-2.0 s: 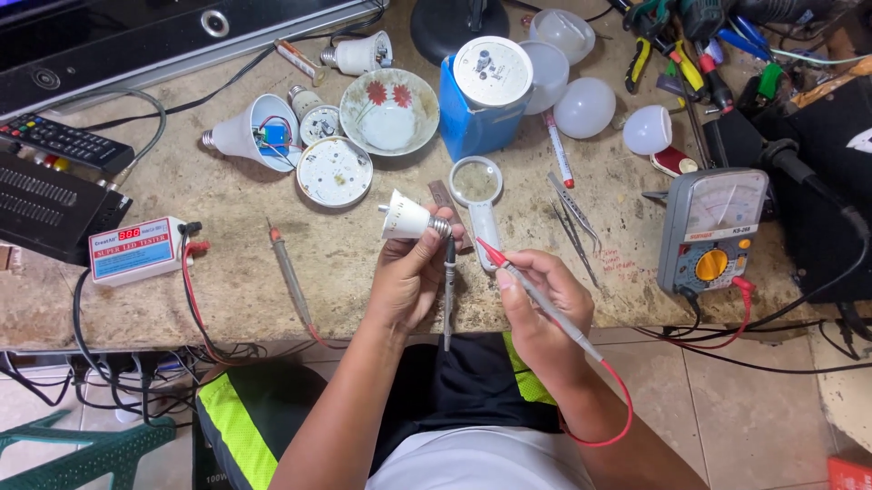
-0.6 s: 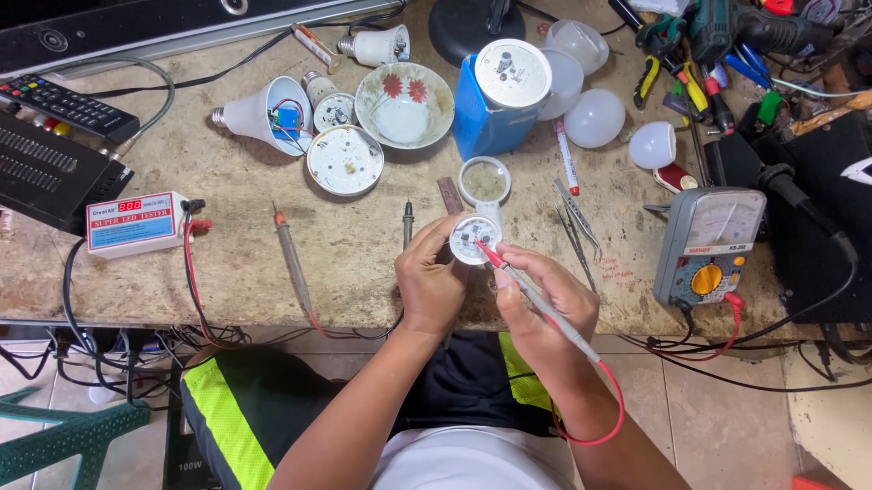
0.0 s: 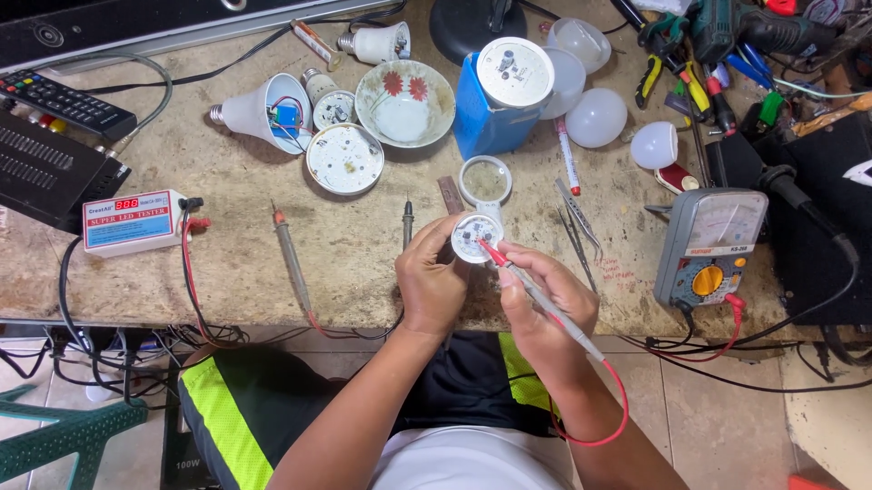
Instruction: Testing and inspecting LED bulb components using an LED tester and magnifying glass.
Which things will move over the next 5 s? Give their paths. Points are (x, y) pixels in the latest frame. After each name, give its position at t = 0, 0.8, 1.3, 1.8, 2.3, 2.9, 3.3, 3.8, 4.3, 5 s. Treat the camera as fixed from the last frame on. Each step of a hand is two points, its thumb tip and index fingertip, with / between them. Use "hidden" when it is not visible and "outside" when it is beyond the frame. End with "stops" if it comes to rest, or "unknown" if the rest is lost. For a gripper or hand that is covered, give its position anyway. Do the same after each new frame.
small white LED bulb without dome: (476, 238) (467, 226) (439, 197) (425, 196) (407, 178) (416, 162) (421, 134) (435, 138) (437, 146) (437, 146)
red-tipped multimeter probe: (541, 299) (585, 285) (586, 253) (602, 208) stops
curved metal tweezers: (578, 215) (578, 215) (578, 215) (578, 215) (570, 211) (529, 172) (490, 135) (457, 145) stops
left hand: (478, 238)/(468, 217) (469, 230)/(461, 213) (440, 204)/(425, 186) (438, 218)/(411, 185) (425, 196)/(393, 165) (448, 167)/(406, 138) (469, 158)/(412, 92) (473, 155)/(434, 99) (477, 157)/(437, 109) (475, 155)/(440, 111)
right hand: (507, 277)/(507, 262) (552, 267)/(556, 248) (586, 234)/(589, 218) (604, 214)/(603, 194) (589, 229)/(565, 215) (590, 219)/(578, 216) (520, 159)/(505, 139) (477, 149)/(463, 148) (473, 156)/(465, 153) (472, 155)/(465, 154)

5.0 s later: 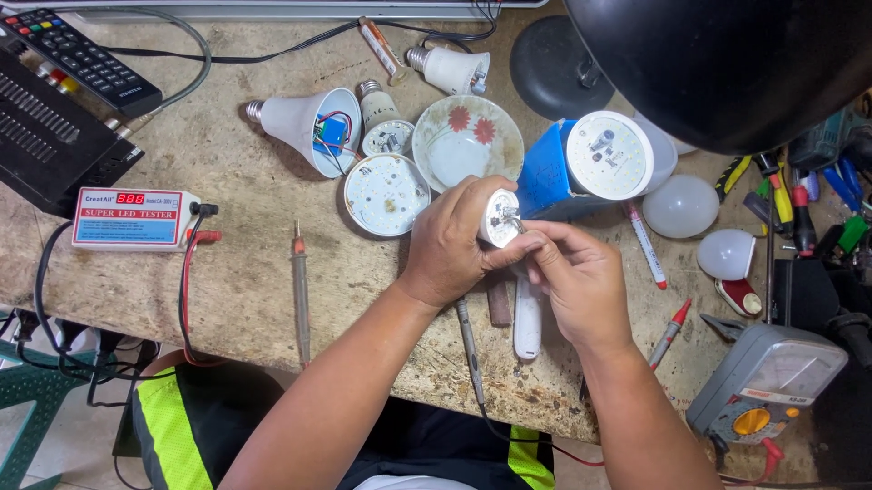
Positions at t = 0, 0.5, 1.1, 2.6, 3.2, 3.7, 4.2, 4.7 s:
small white LED bulb without dome: (499, 218) (497, 221) (496, 221) (470, 207) (474, 208) stops
curved metal tweezers: (520, 223) (519, 226) (519, 226) (638, 220) (643, 233) (629, 238) (626, 236) (642, 232)
left hand: (540, 239)/(513, 180) (538, 240)/(510, 183) (537, 240)/(507, 185) (522, 235)/(460, 162) (515, 227)/(466, 167) (511, 218)/(468, 160) (517, 223)/(469, 169) (519, 225)/(467, 180)
right hand: (532, 230)/(522, 223) (532, 233)/(523, 226) (533, 234)/(524, 225) (650, 221)/(651, 199) (647, 209)/(672, 178) (626, 218)/(663, 173) (628, 217)/(661, 172) (642, 207)/(676, 171)

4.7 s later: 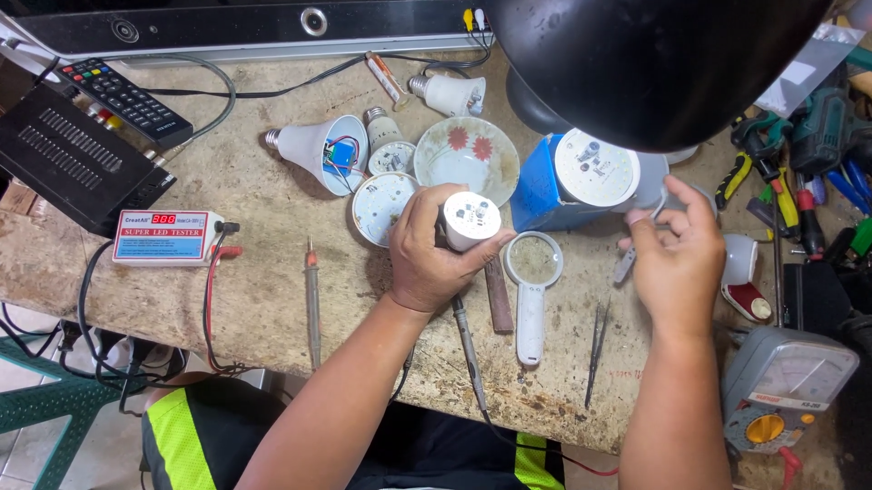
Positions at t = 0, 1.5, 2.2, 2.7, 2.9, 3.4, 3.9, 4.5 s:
small white LED bulb without dome: (470, 220) (484, 226) (478, 222) (487, 227) stops
curved metal tweezers: (639, 240) (634, 207) (629, 208) (627, 208) (626, 207) (624, 207) (621, 209) (616, 209)
left hand: (511, 234)/(461, 193) (524, 253)/(479, 192) (518, 242)/(482, 189) (522, 245)/(485, 196) (520, 242)/(487, 195) (518, 240)/(487, 194) (514, 235)/(484, 193) (518, 242)/(483, 193)
right hand: (635, 214)/(667, 179) (625, 215)/(638, 191) (627, 212)/(637, 194) (626, 212)/(635, 195) (626, 211)/(634, 194) (623, 212)/(632, 195) (618, 213)/(628, 195) (616, 214)/(626, 196)

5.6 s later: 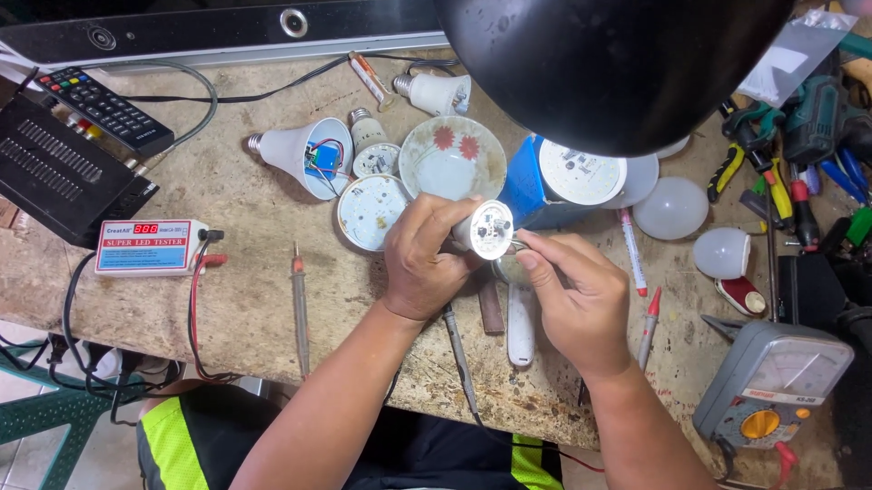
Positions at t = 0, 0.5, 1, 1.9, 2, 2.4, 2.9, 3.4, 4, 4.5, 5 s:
small white LED bulb without dome: (488, 230) (491, 241) stops
left hand: (497, 235)/(478, 201) (523, 261)/(501, 203) (520, 270)/(500, 205) (521, 270)/(498, 205) (521, 272)/(498, 205) (522, 271)/(499, 211) (522, 275)/(496, 217) (520, 270)/(493, 208) stops

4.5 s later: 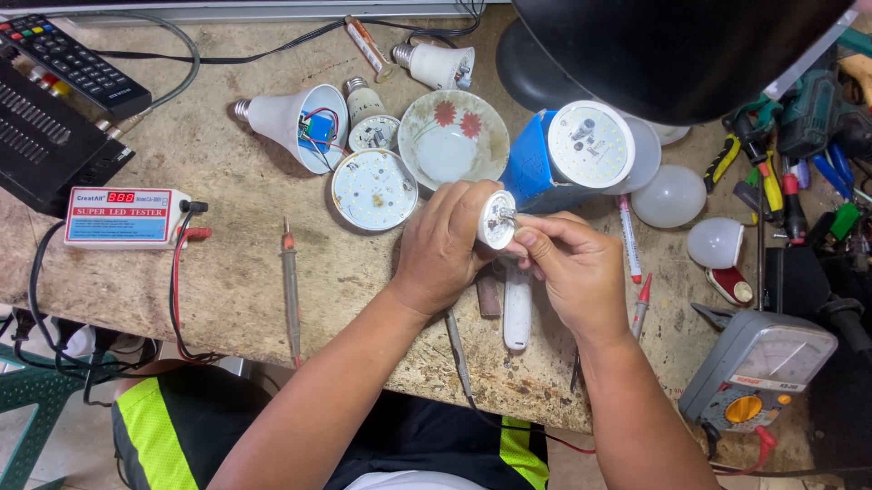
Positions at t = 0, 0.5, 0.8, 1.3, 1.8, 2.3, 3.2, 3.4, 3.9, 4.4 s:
small white LED bulb without dome: (495, 219) (496, 221) (476, 209) (434, 199) (350, 243) (388, 241) (359, 287) (354, 291) (343, 300) (343, 300)
curved metal tweezers: (515, 219) (516, 222) (542, 215) (673, 173) (616, 256) (623, 255) (583, 255) stops
black desk lamp: (674, 52) (674, 52) (674, 52) (674, 52) (674, 52) (674, 52) (674, 52) (674, 52) outside outside
left hand: (523, 250)/(498, 182) (523, 251)/(495, 186) (513, 242)/(472, 171) (478, 231)/(443, 144) (436, 277)/(365, 158) (433, 269)/(372, 192) (407, 272)/(343, 218) unknown
right hand: (521, 225)/(517, 214) (522, 225)/(518, 215) (555, 226)/(552, 211) (665, 183)/(684, 160) (618, 199)/(650, 163) (619, 219)/(666, 165) (703, 168)/(679, 141) (678, 93)/(651, 82) (648, 70)/outside (639, 73)/outside

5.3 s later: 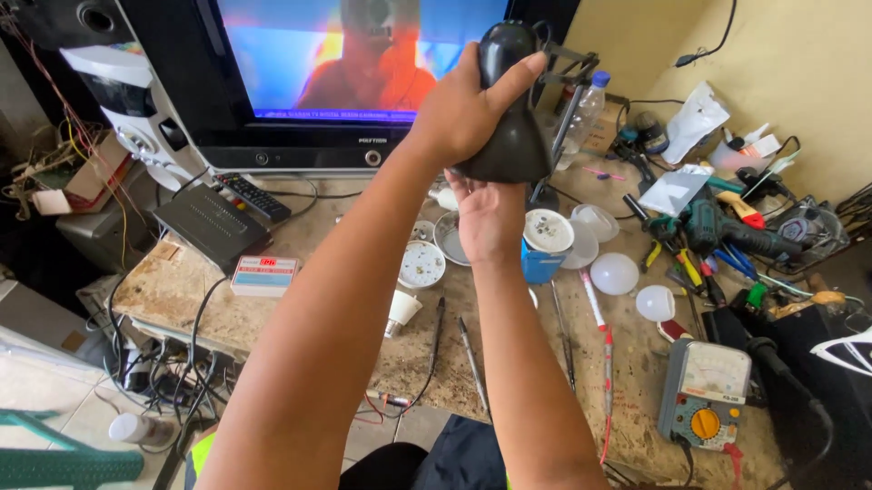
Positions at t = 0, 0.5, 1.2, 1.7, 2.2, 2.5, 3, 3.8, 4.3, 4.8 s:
black desk lamp: (510, 122) (509, 120) (509, 117) (503, 124) (498, 131) (483, 175) (484, 175) (480, 159) (489, 174) (490, 170)
yellowed LED bulb without dome: hidden hidden hidden hidden hidden hidden (496, 233) (544, 248) (600, 327) (604, 326)
right hand: (500, 160)/(495, 134) (473, 170)/(509, 134) (472, 160)/(495, 121) (529, 159)/(486, 153) (460, 168)/(513, 128) (439, 210)/(505, 162) (447, 217)/(509, 183) (511, 287)/(565, 258) (572, 347)/(619, 326) (427, 322)/(371, 310)

